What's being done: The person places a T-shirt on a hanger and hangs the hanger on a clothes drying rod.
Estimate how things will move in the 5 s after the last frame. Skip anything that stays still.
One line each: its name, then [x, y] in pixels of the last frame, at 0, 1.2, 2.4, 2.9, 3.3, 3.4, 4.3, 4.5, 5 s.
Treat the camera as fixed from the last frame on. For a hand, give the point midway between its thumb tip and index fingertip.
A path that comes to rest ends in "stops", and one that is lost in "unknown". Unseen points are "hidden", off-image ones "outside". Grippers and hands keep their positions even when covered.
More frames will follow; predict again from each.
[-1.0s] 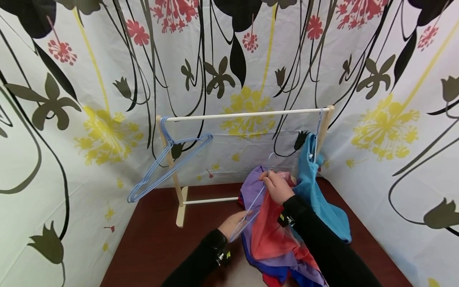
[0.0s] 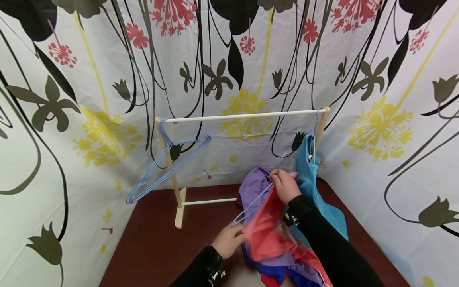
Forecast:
coral tie-dye T-shirt: [270, 231] [272, 229] [275, 235] [278, 236] [281, 235] [282, 235] [283, 230] [283, 231] [282, 226]
left hand: [250, 240] [244, 209] [259, 213] [261, 225] [259, 229] [259, 231] [255, 235] [256, 235] [259, 225]
right hand: [275, 176] [275, 182] [274, 186] [274, 182] [287, 181] [290, 181] [305, 175] [306, 179] [291, 172]

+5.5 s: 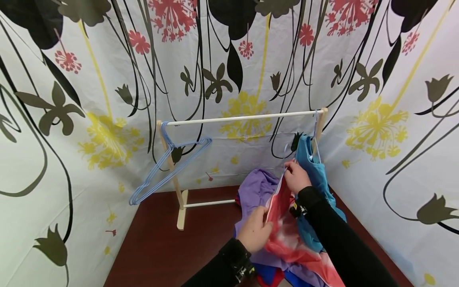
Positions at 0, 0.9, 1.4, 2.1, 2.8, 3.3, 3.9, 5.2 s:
coral tie-dye T-shirt: [288, 230] [297, 226] [298, 222] [302, 222] [300, 223] [297, 222] [297, 186] [297, 186]
light blue wire hanger: [283, 173] [300, 139] [302, 138] [304, 136] stops
left hand: [275, 218] [300, 183] [304, 174] [311, 174] [307, 180] [290, 196] [244, 201] [152, 175]
right hand: [288, 167] [302, 139] [304, 142] [308, 148] [311, 152] [300, 151] [267, 180] [270, 190]

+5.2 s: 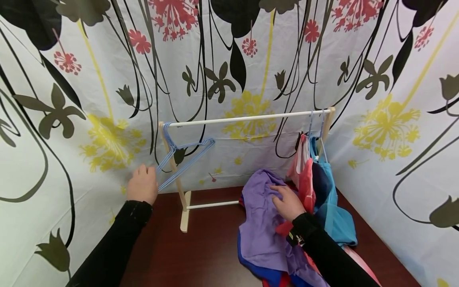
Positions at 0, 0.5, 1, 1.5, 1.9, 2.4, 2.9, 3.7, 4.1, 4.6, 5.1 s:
lavender T-shirt: [264, 223] [264, 223] [264, 223] [264, 223] [264, 223] [264, 223] [264, 223] [258, 210] [255, 209] [259, 212] [259, 216]
light blue wire hanger: [176, 150] [177, 150] [179, 150] [181, 150] [182, 151] [200, 170] [209, 181] [215, 186] [215, 187] [219, 189] [226, 197]
left hand: [154, 177] [154, 179] [170, 189] [174, 186] [178, 189] [193, 210] [202, 222] [207, 226] [208, 226] [211, 229] [214, 236]
right hand: [275, 192] [277, 194] [276, 197] [278, 199] [279, 199] [275, 202] [258, 200] [249, 201] [267, 189] [272, 184] [275, 182]

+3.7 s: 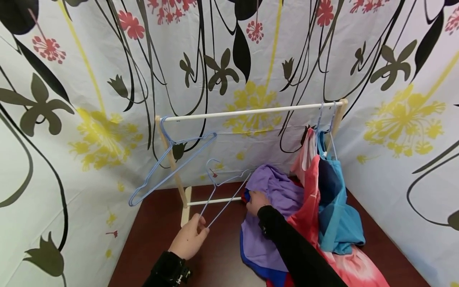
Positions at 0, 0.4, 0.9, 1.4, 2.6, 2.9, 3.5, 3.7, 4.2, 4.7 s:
lavender T-shirt: [267, 226] [265, 227] [269, 229] [270, 230] [272, 233] [271, 235] [271, 237] [271, 238] stops
light blue wire hanger: [217, 186] [216, 186] [221, 189] [228, 198] [256, 193] [259, 190] [262, 187] [262, 187] [266, 190] [270, 188]
left hand: [208, 227] [209, 228] [213, 231] [215, 239] [242, 234] [245, 231] [247, 225] [247, 226] [253, 227] [252, 220]
right hand: [252, 198] [271, 187] [277, 182] [280, 179] [272, 183] [268, 184] [268, 181] [267, 183] [263, 188] [269, 185]

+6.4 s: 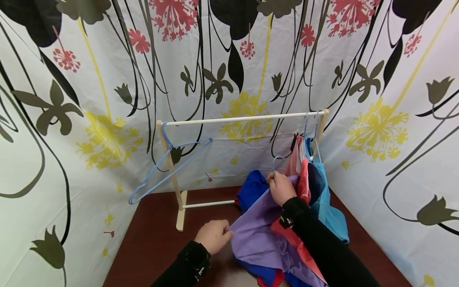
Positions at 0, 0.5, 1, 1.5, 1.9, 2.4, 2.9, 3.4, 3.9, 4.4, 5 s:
lavender T-shirt: [260, 230] [259, 231] [259, 230] [263, 238] [262, 236] [265, 239] [266, 235] [267, 232] stops
light blue wire hanger: [273, 182] [269, 183] [265, 186] [263, 189] [267, 188] [266, 189] [268, 189] [267, 191] [263, 191] [263, 192] [259, 187]
left hand: [232, 236] [240, 217] [251, 206] [258, 209] [252, 220] [255, 225] [255, 226] [250, 230] [246, 231] stops
right hand: [272, 180] [269, 183] [265, 185] [262, 186] [266, 185] [264, 186] [277, 183] [289, 178] [295, 176] [303, 182] [288, 176]

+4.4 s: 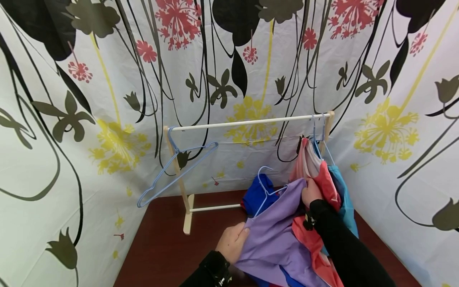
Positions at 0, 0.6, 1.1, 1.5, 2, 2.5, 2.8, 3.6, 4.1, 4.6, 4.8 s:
lavender T-shirt: [275, 233] [274, 233] [273, 233] [273, 231] [282, 229] [287, 228] [290, 228] [289, 226] [291, 224] [295, 225] [296, 226]
light blue wire hanger: [268, 195] [264, 190] [271, 191] [272, 184] [283, 168] [288, 149] [288, 147] [295, 142] [298, 141] stops
left hand: [249, 234] [249, 231] [250, 239] [250, 244] [267, 233] [281, 208] [285, 198] [292, 189] [298, 189] [305, 191] [308, 192]
right hand: [309, 185] [294, 179] [283, 185] [286, 178] [288, 165] [291, 148] [294, 147] [300, 138] [300, 141] [303, 147] [304, 148]

